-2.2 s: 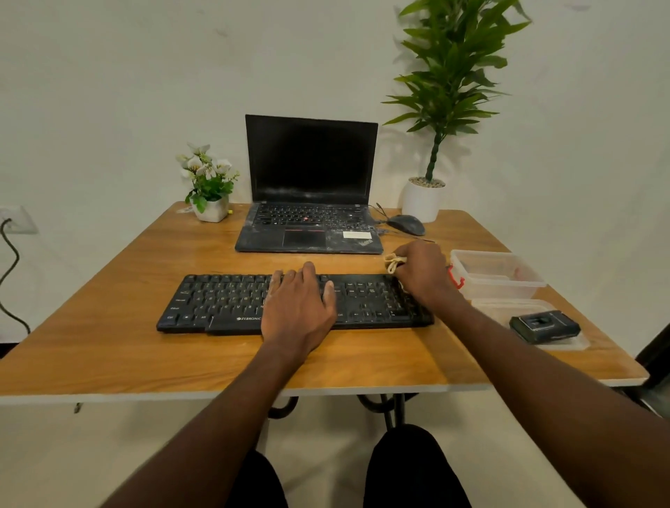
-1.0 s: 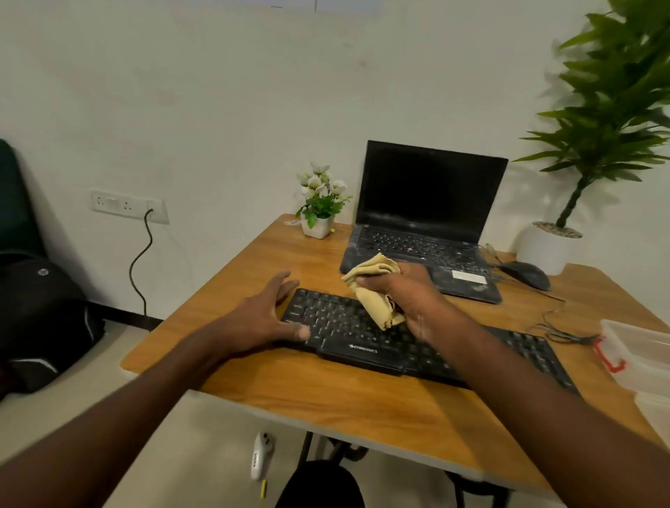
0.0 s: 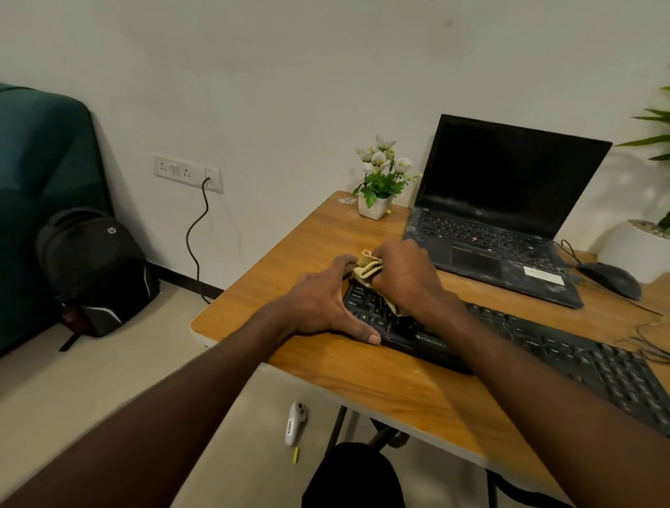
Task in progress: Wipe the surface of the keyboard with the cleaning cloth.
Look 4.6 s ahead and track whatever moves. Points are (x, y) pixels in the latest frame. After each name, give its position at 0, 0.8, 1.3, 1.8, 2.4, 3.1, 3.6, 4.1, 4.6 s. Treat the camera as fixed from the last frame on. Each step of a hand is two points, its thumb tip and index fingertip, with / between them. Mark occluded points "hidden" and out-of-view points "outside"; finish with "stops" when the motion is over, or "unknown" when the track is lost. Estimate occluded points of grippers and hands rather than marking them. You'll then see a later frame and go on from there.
pale yellow cleaning cloth: (368, 272) (372, 274) (380, 279) (372, 284) (401, 282) (380, 286) (404, 282) (397, 292) (419, 294)
right hand: (371, 273)/(373, 271) (363, 277)/(366, 270) (370, 278)/(366, 270) (372, 281)/(363, 274) (387, 282)/(384, 274) (386, 281)/(371, 269) (400, 278)/(390, 268) (406, 290)/(390, 275) (417, 291)/(403, 281)

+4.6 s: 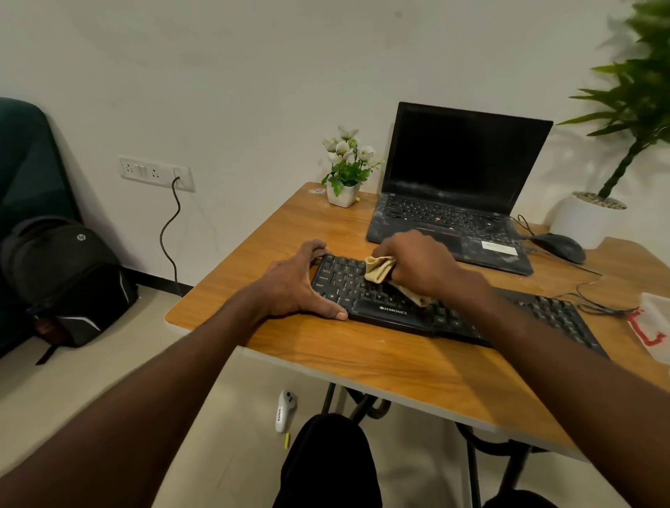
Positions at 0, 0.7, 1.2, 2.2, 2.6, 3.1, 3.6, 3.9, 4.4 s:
pale yellow cleaning cloth: (382, 271) (419, 280) (404, 281) (440, 288) (454, 285) (473, 299) (468, 283) (459, 292) (494, 296)
left hand: (347, 316)/(329, 245) (398, 284)/(367, 244) (368, 269)/(364, 251) (365, 267)/(363, 252) (366, 267)/(365, 252) (364, 267)/(362, 253) (426, 274)/(414, 253) (420, 280)/(412, 263) (419, 281)/(413, 265)
right hand: (380, 269)/(368, 261) (422, 277)/(409, 267) (401, 276)/(389, 268) (430, 272)/(422, 262) (450, 279)/(439, 271) (459, 283)/(452, 275) (457, 274)/(446, 265) (463, 291)/(445, 274) (501, 291)/(482, 275)

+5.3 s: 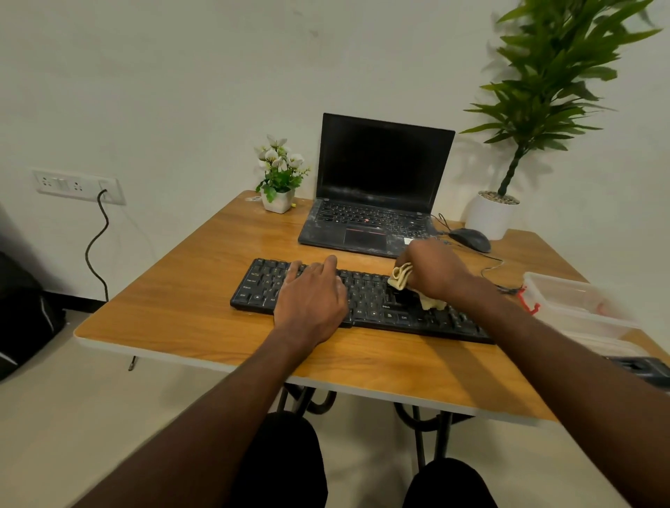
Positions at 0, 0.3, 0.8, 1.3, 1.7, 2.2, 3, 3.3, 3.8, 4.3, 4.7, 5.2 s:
pale yellow cleaning cloth: (405, 282) (413, 288) (413, 292) (408, 286) (457, 281) (420, 283) (429, 292) (423, 283) (425, 288) (449, 290) (439, 297) (466, 287)
left hand: (337, 276)/(334, 264) (337, 277)/(334, 263) (338, 276)/(334, 268) (337, 277)/(333, 268) (345, 274)/(336, 265) (390, 288)/(382, 280) (388, 289)/(381, 283) (388, 288)/(381, 283) (387, 289)/(380, 285) (387, 289)/(381, 286) (388, 288)/(380, 285) (413, 284)/(399, 273)
right hand: (401, 276)/(392, 266) (415, 284)/(404, 271) (414, 288)/(400, 277) (408, 283)/(399, 269) (448, 274)/(452, 260) (418, 282)/(413, 256) (427, 289)/(414, 282) (423, 285)/(411, 277) (431, 288)/(409, 282) (453, 280)/(442, 275) (442, 293)/(429, 281) (469, 284)/(452, 272)

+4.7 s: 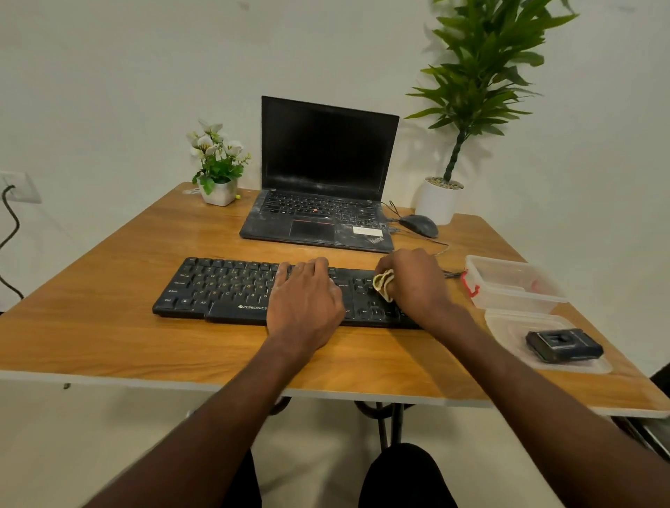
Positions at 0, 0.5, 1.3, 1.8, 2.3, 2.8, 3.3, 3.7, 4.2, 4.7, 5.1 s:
pale yellow cleaning cloth: (384, 285) (410, 273) (415, 283) (422, 282) (407, 280) (411, 280) (435, 272) (430, 285) (439, 279) (342, 275) (233, 257)
left hand: (331, 279)/(325, 277) (356, 274)/(343, 263) (371, 284)/(362, 267) (372, 284)/(362, 271) (371, 286)/(362, 276) (370, 285)/(362, 275) (370, 285)/(361, 273) (370, 284)/(360, 274) (366, 276)/(360, 253) (206, 286)/(186, 245) (204, 320)/(185, 239)
right hand: (387, 281)/(374, 270) (413, 270)/(396, 259) (419, 282)/(401, 279) (431, 283)/(409, 279) (408, 278)/(401, 270) (416, 273)/(413, 263) (437, 269)/(425, 260) (437, 283)/(423, 274) (433, 268)/(440, 249) (338, 253)/(345, 232) (206, 253)/(213, 241)

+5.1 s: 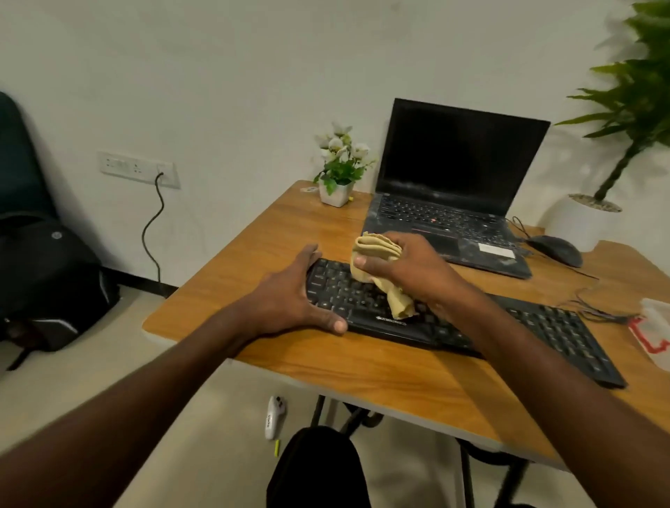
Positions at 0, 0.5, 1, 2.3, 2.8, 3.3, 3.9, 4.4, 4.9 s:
pale yellow cleaning cloth: (379, 268) (333, 270) (331, 258) (351, 263) (368, 268) (362, 270) (382, 279) (383, 288) (378, 288)
left hand: (349, 329)/(322, 242) (347, 329)/(324, 244) (348, 329)/(323, 246) (349, 330)/(323, 250) (348, 330)/(322, 252) (350, 330)/(323, 254) (350, 331)/(324, 255) (348, 330)/(325, 256) (352, 301)/(327, 254)
right hand: (355, 261)/(360, 248) (329, 277)/(323, 268) (329, 260)/(328, 256) (346, 261)/(341, 252) (369, 267)/(361, 257) (363, 271)/(352, 261) (380, 276)/(366, 267) (384, 283)/(370, 270) (391, 294)/(380, 254)

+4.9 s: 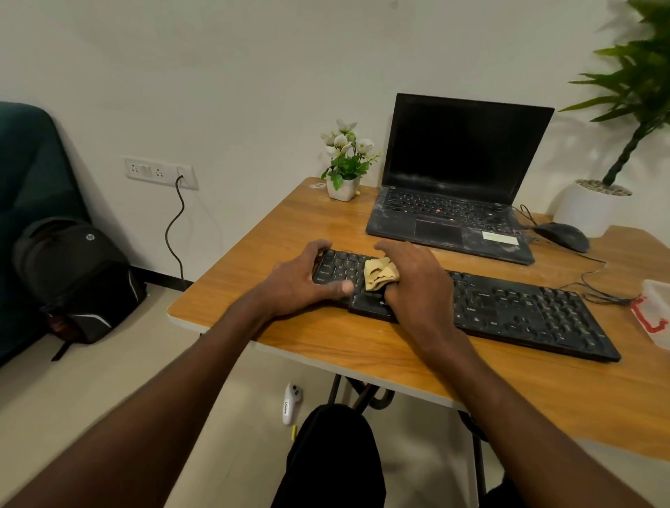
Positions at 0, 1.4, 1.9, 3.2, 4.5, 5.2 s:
pale yellow cleaning cloth: (380, 273) (397, 267) (419, 260) (414, 266) (422, 272) (424, 273)
left hand: (354, 285)/(333, 244) (338, 245)/(335, 237) (358, 253)/(354, 246) (348, 253)/(352, 252) (351, 257)/(353, 252) (354, 255)/(354, 252)
right hand: (393, 279)/(381, 242) (398, 270)/(388, 256) (419, 259)/(420, 238) (414, 260)/(404, 254) (410, 266)/(417, 259) (426, 273)/(423, 268)

